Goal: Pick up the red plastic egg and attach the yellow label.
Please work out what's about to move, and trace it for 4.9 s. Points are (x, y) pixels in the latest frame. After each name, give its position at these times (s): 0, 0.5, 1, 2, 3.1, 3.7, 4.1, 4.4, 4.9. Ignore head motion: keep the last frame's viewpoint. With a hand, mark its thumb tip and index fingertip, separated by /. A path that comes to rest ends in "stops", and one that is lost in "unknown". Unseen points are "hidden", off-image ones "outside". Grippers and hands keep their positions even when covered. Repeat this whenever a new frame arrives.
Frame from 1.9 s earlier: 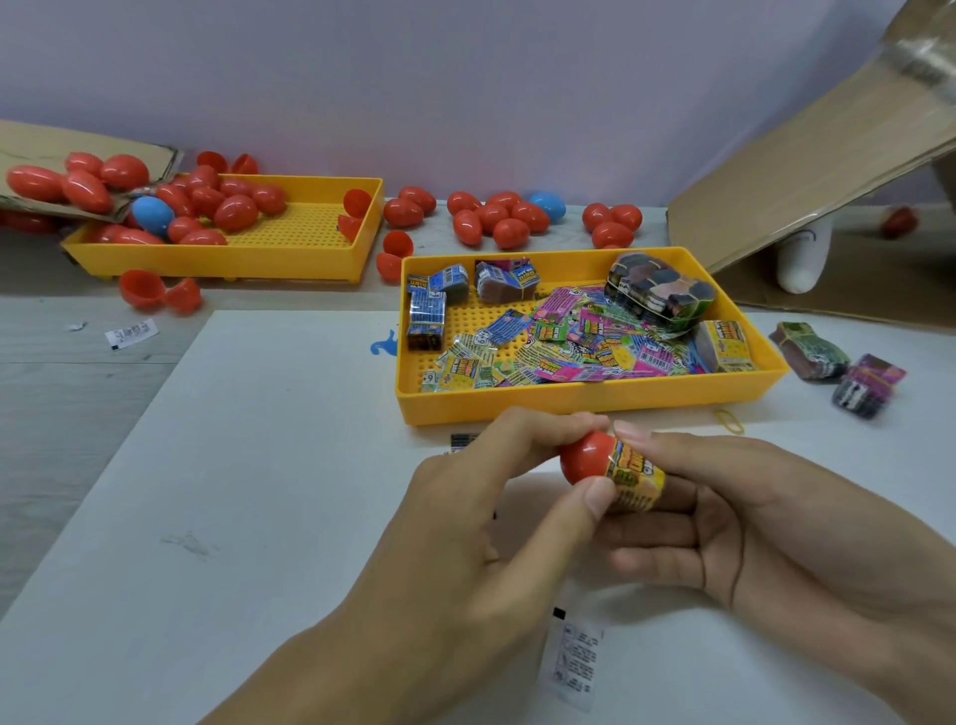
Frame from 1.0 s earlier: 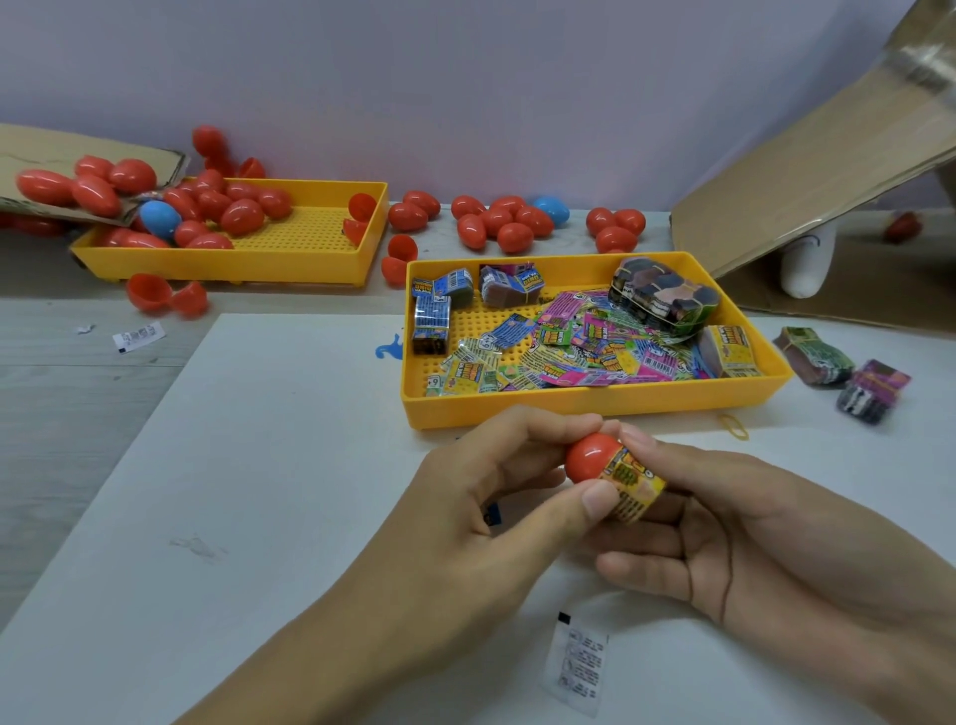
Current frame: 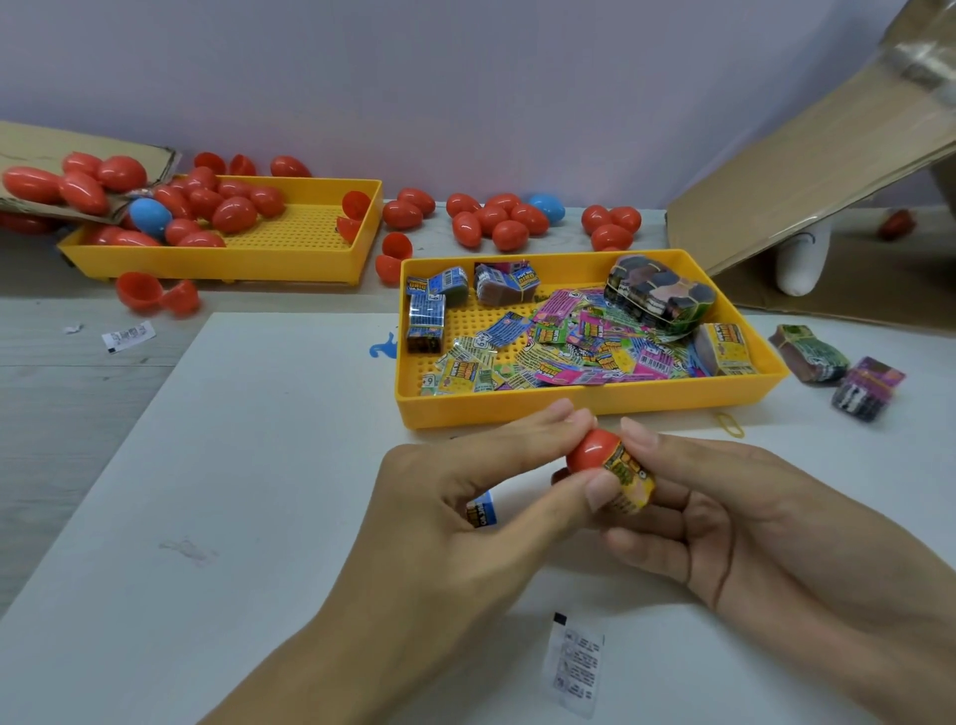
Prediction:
red plastic egg: (602, 460) (598, 468) (600, 462) (577, 463) (599, 442) (594, 413) hidden hidden hidden
yellow label sleeve: (627, 478) (622, 492) (624, 482) (600, 463) (590, 441) (607, 409) hidden hidden hidden
left hand: (610, 496)/(608, 405) (603, 502)/(604, 420) (607, 488)/(601, 405) (595, 504)/(592, 428) (571, 444)/(581, 426) (591, 472)/(556, 365) unknown
right hand: (632, 444)/(562, 460) (622, 457)/(570, 467) (634, 440)/(564, 453) (583, 454)/(580, 439) (583, 504)/(597, 419) (609, 450)/(617, 379) unknown

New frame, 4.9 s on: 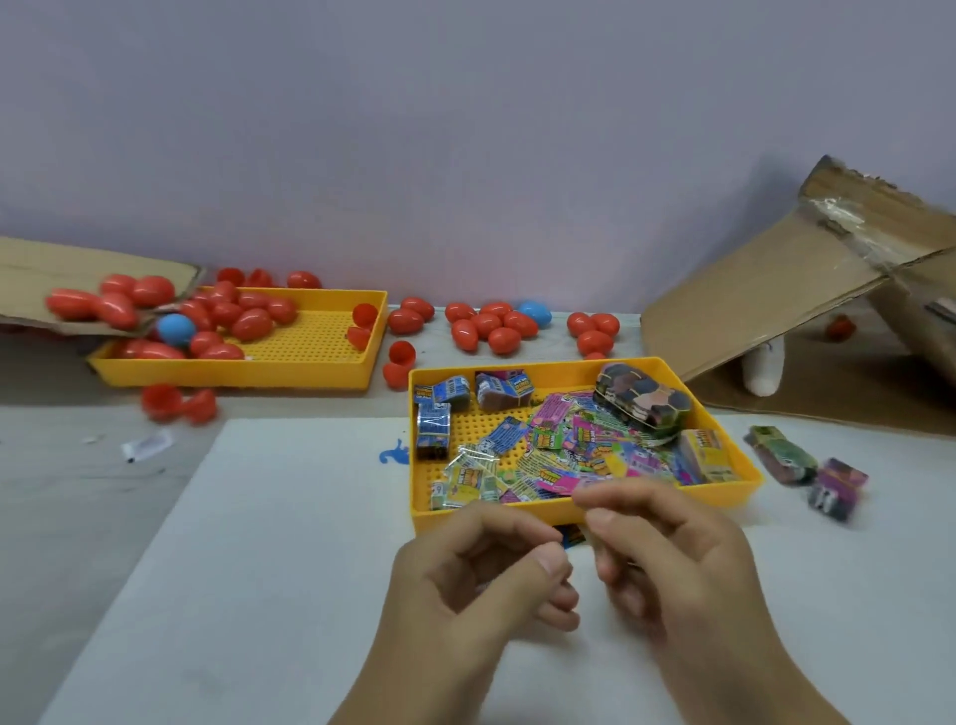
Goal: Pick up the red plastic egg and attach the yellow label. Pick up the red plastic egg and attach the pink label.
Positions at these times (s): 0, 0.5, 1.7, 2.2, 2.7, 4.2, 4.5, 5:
red plastic egg: (251, 324) hidden (537, 532) (552, 516) (544, 514) (564, 511) (541, 520) (558, 508)
left hand: (581, 577)/(570, 550) (268, 256)/(281, 258) (607, 593)/(590, 484) unknown
right hand: (574, 536)/(565, 505) (564, 532)/(552, 508) (570, 505)/(578, 564) (591, 492)/(569, 545) (592, 511)/(560, 483) (561, 561)/(571, 492) (576, 563)/(563, 504) (581, 539)/(576, 476)

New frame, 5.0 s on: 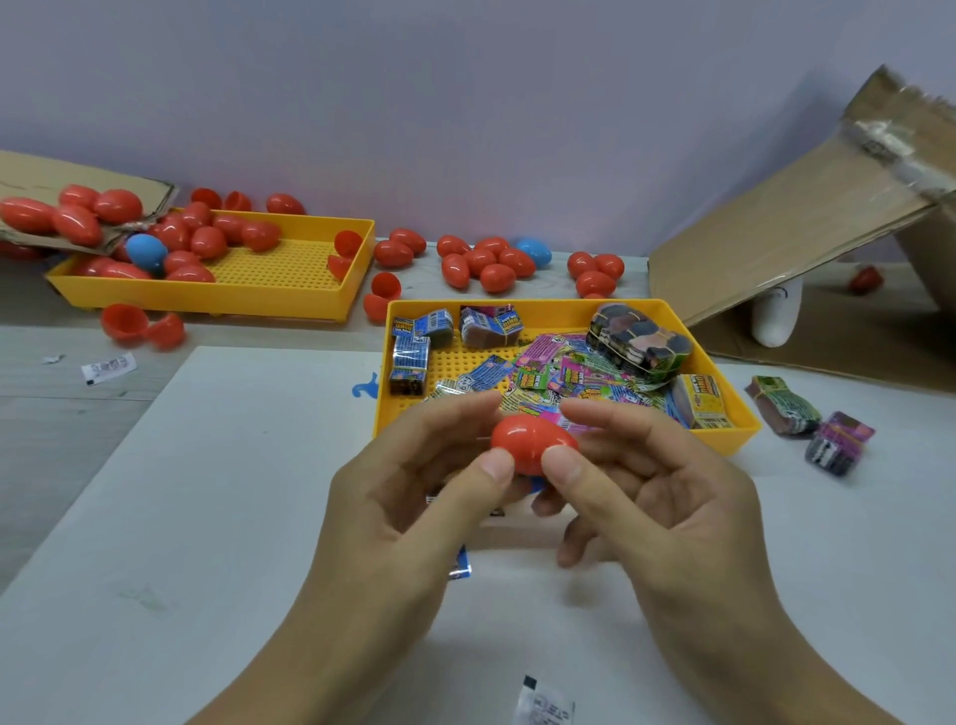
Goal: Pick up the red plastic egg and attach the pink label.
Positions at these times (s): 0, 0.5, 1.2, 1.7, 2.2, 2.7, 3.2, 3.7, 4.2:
red plastic egg: (533, 444) (540, 471) (482, 429) (455, 445) (459, 490) (460, 490) (447, 492) (451, 499) (451, 489)
pink label sleeve: hidden (534, 419) (534, 419) (558, 416) (549, 456) (555, 477) (518, 472) (524, 506) (514, 482)
left hand: (506, 471)/(519, 403) (540, 511)/(531, 426) (480, 438)/(478, 392) (476, 431)/(478, 432) (508, 465)/(544, 452) (538, 492)/(551, 417) (531, 470)/(534, 487) (526, 504)/(531, 484) (542, 498)/(528, 457)
right hand: (549, 472)/(551, 407) (587, 441)/(549, 445) (518, 516)/(568, 366) (592, 431)/(587, 428) (569, 457)/(556, 464) (583, 473)/(553, 499) (565, 508)/(531, 495) (548, 500)/(538, 448) (545, 509)/(533, 448)

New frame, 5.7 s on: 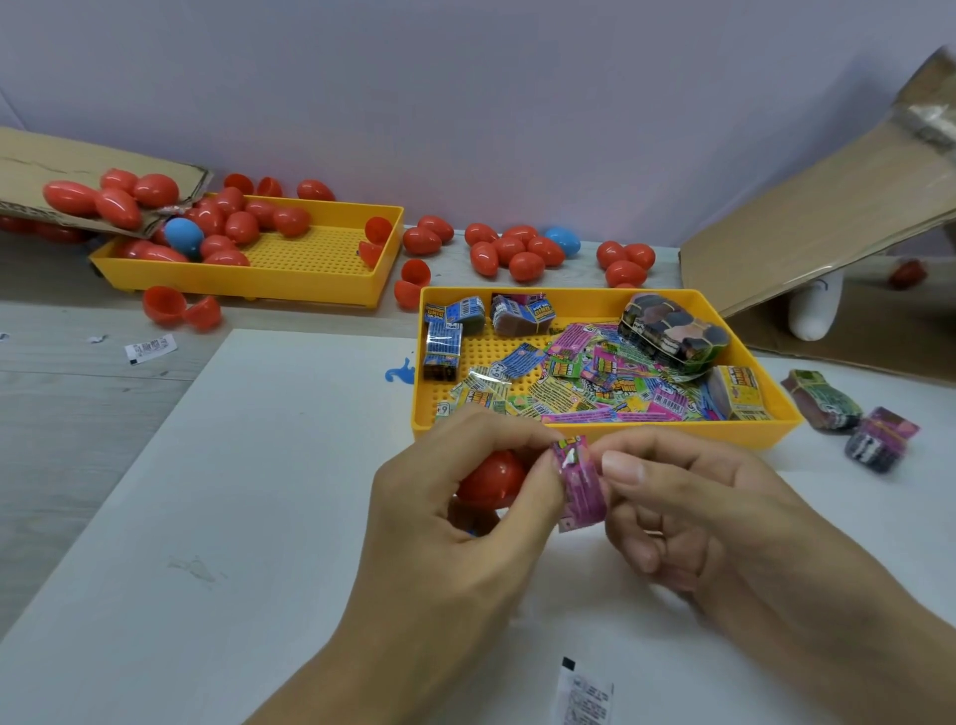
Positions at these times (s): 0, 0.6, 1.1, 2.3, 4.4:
red plastic egg: (491, 478) (513, 466) (531, 448) (541, 437) (597, 482)
pink label sleeve: (578, 483) (582, 463) (587, 443) (594, 446) (634, 501)
left hand: (570, 457)/(577, 448) (567, 510)/(556, 440) (579, 477)/(571, 420) (573, 469)/(566, 378) (631, 510)/(630, 425)
right hand: (622, 499)/(583, 490) (626, 479)/(590, 453) (621, 470)/(607, 448) (672, 431)/(622, 428) unknown

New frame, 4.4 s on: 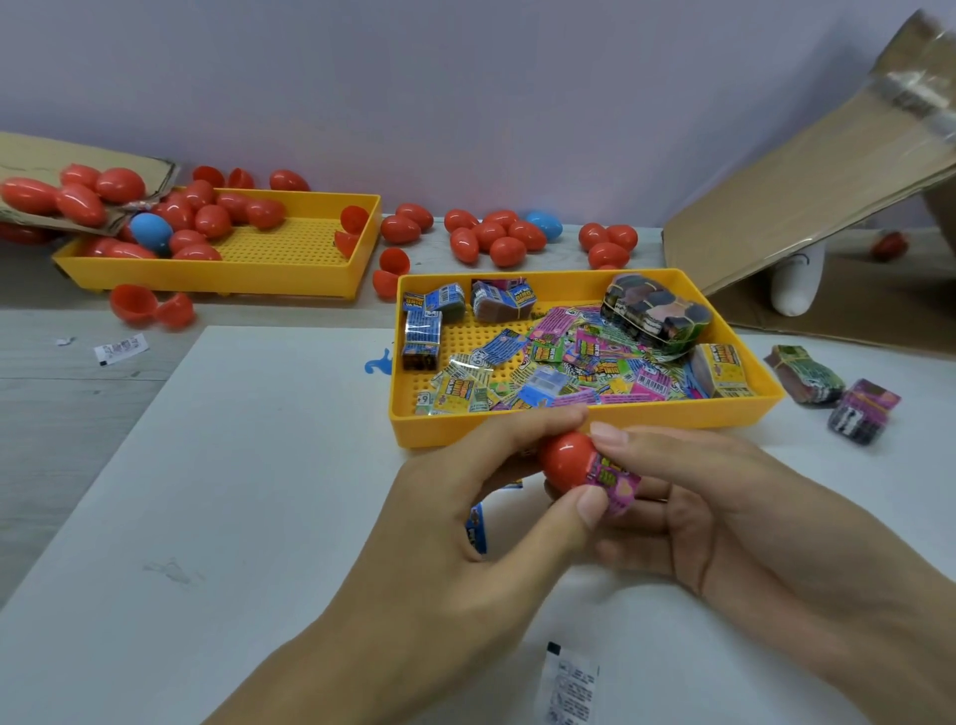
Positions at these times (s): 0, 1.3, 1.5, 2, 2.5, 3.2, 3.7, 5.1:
red plastic egg: (575, 465) (586, 464) (594, 465) (593, 471) (580, 451) (588, 456) (563, 437) outside
pink label sleeve: (612, 483) (606, 491) (608, 486) (610, 485) (583, 446) (605, 464) (582, 430) outside
left hand: (609, 492)/(608, 406) (579, 474)/(596, 399) (579, 472)/(601, 403) (595, 494)/(604, 407) (563, 441)/(590, 395) (580, 481)/(597, 395) (578, 483)/(563, 397) (555, 523)/(561, 436)

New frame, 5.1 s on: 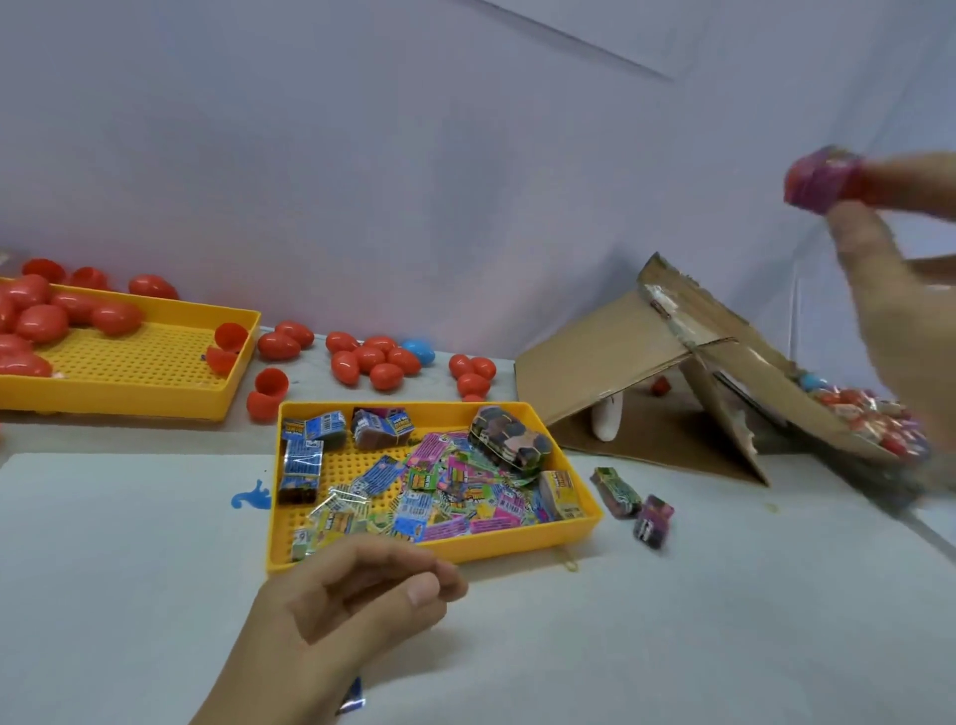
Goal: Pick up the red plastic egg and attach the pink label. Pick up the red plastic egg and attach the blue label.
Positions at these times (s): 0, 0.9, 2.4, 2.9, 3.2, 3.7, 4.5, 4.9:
red plastic egg: (117, 318) (117, 318) (444, 565) (410, 538) (380, 564) (398, 572) (400, 563) (407, 565)
left hand: (444, 677)/(440, 575) (324, 481)/(332, 506) (454, 605)/(453, 543) (380, 578)/(388, 599) (382, 545)/(390, 576) (427, 636)/(430, 550) (405, 577)/(405, 548) (403, 605)/(408, 540)
right hand: (778, 319)/(776, 261) (443, 582)/(397, 568) (481, 515)/(444, 611) (417, 576)/(416, 547) (384, 624)/(398, 557) (437, 541)/(422, 586) (415, 606)/(412, 547) (427, 582)/(421, 549)

